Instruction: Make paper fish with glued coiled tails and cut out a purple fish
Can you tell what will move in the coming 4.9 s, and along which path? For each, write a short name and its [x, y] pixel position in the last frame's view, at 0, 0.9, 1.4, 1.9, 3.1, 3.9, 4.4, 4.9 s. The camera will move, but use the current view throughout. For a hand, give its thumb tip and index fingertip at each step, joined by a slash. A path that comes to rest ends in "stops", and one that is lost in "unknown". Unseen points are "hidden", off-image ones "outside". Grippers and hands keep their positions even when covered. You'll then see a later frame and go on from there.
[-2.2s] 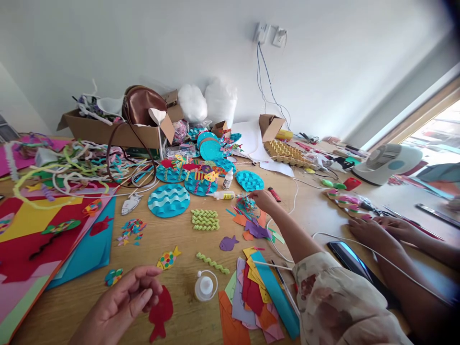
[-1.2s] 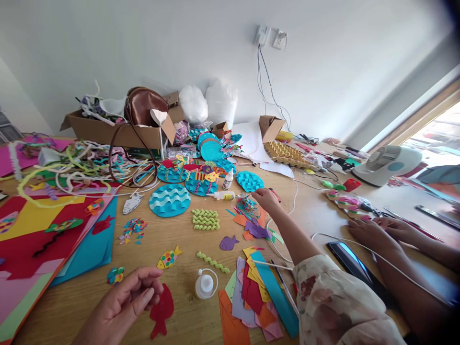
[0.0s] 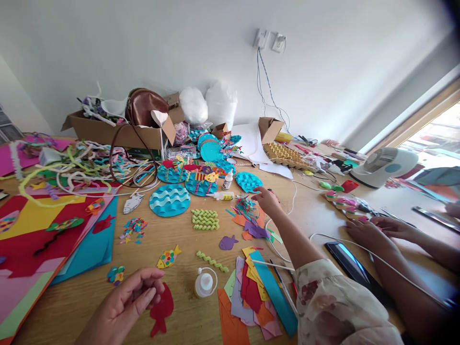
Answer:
left hand: [160, 287]/[161, 277] [243, 203]/[241, 199] unknown
right hand: [257, 198]/[251, 191] [258, 205]/[252, 190] [252, 200]/[251, 191] [256, 202]/[256, 192] [250, 203]/[251, 188] [250, 206]/[248, 189] [251, 200]/[249, 190] [249, 198]/[246, 200]

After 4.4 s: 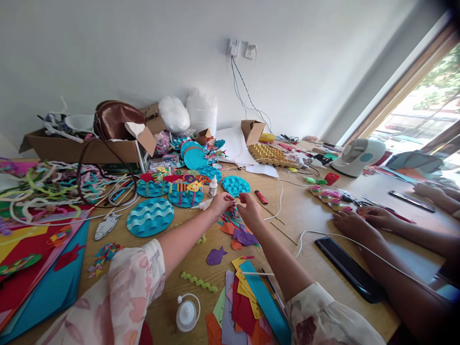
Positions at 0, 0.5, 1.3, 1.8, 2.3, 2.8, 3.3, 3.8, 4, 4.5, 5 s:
clear glue bottle with yellow label and tethered cap: [187, 314] [187, 314] [187, 314] [187, 314] [187, 314] [175, 323] [167, 331] [182, 303] [173, 313] [213, 288] [189, 297]
right hand: [237, 205]/[234, 195] [235, 204]/[232, 206] [239, 201]/[237, 202] [252, 194]/[246, 187] [215, 314]/[201, 277] outside/[170, 333] outside/[178, 320] [199, 305]/[191, 306] [194, 308]/[181, 313] [225, 286]/[220, 274] [189, 303]/[196, 284]

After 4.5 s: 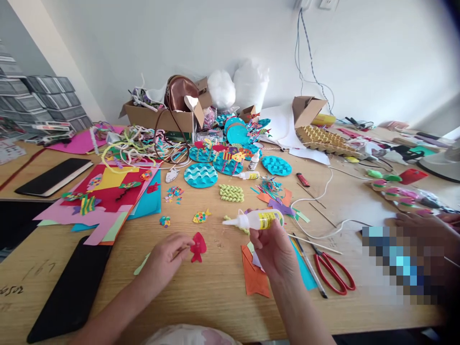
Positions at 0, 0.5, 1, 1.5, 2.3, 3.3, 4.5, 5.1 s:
clear glue bottle with yellow label and tethered cap: [257, 220] [238, 222] [241, 225] [242, 225] [241, 226] [241, 227] [224, 231] [219, 226]
red paper fish: [198, 246] [200, 245] [197, 238] [186, 226] hidden [171, 210] [203, 240] [203, 240]
left hand: [192, 247]/[198, 246] [194, 261]/[204, 248] [190, 249]/[203, 246] [184, 228]/[185, 221] unknown
right hand: [270, 217]/[264, 214] [240, 223]/[242, 217] [243, 223]/[244, 218] [246, 224]/[245, 218] [245, 225]/[244, 220] [244, 226]/[243, 219] [214, 236]/[220, 228] [210, 233]/[218, 230]

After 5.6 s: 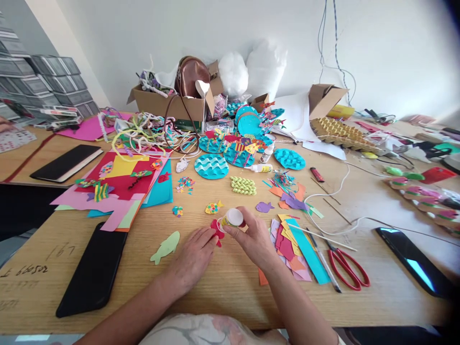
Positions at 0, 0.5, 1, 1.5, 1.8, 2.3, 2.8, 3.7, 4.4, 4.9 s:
clear glue bottle with yellow label and tethered cap: [231, 219] [230, 221] [235, 215] [237, 216] [240, 216] [244, 216] [238, 222] [231, 221] stops
right hand: [224, 223]/[231, 224] [223, 223]/[231, 226] [228, 220]/[234, 219] [229, 221]/[236, 219] [231, 221]/[238, 218] [244, 213]/[245, 211] [228, 229]/[232, 219] [222, 225]/[228, 224] [223, 224]/[230, 228] [223, 224]/[230, 229]

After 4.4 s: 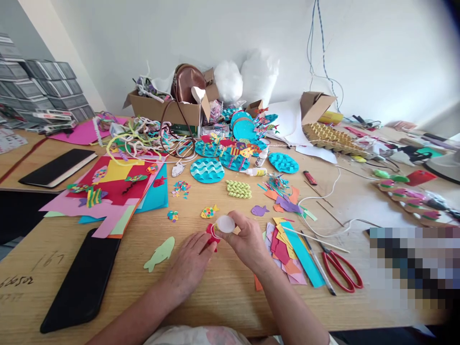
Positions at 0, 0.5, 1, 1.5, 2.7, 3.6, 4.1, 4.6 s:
clear glue bottle with yellow label and tethered cap: [224, 225] [224, 227] [231, 219] [230, 221] [226, 222] [225, 224] stops
right hand: [218, 228]/[225, 232] [218, 229]/[225, 234] [221, 224]/[228, 222] [221, 227]/[225, 220] [218, 228]/[227, 227] stops

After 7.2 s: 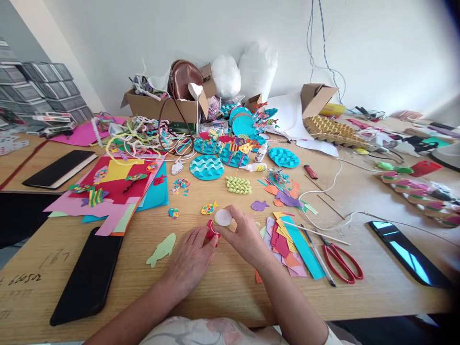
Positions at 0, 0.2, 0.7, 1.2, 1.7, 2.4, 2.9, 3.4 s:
clear glue bottle with yellow label and tethered cap: [221, 219] [222, 220] [234, 213] [225, 218] [223, 218] [220, 220] [219, 221] [227, 214]
right hand: [215, 226]/[220, 221] [216, 229]/[219, 219] [223, 220]/[229, 211] [217, 225]/[221, 219] [215, 223]/[222, 222] [216, 223]/[221, 224] [215, 223]/[220, 226] [219, 223]/[224, 216]

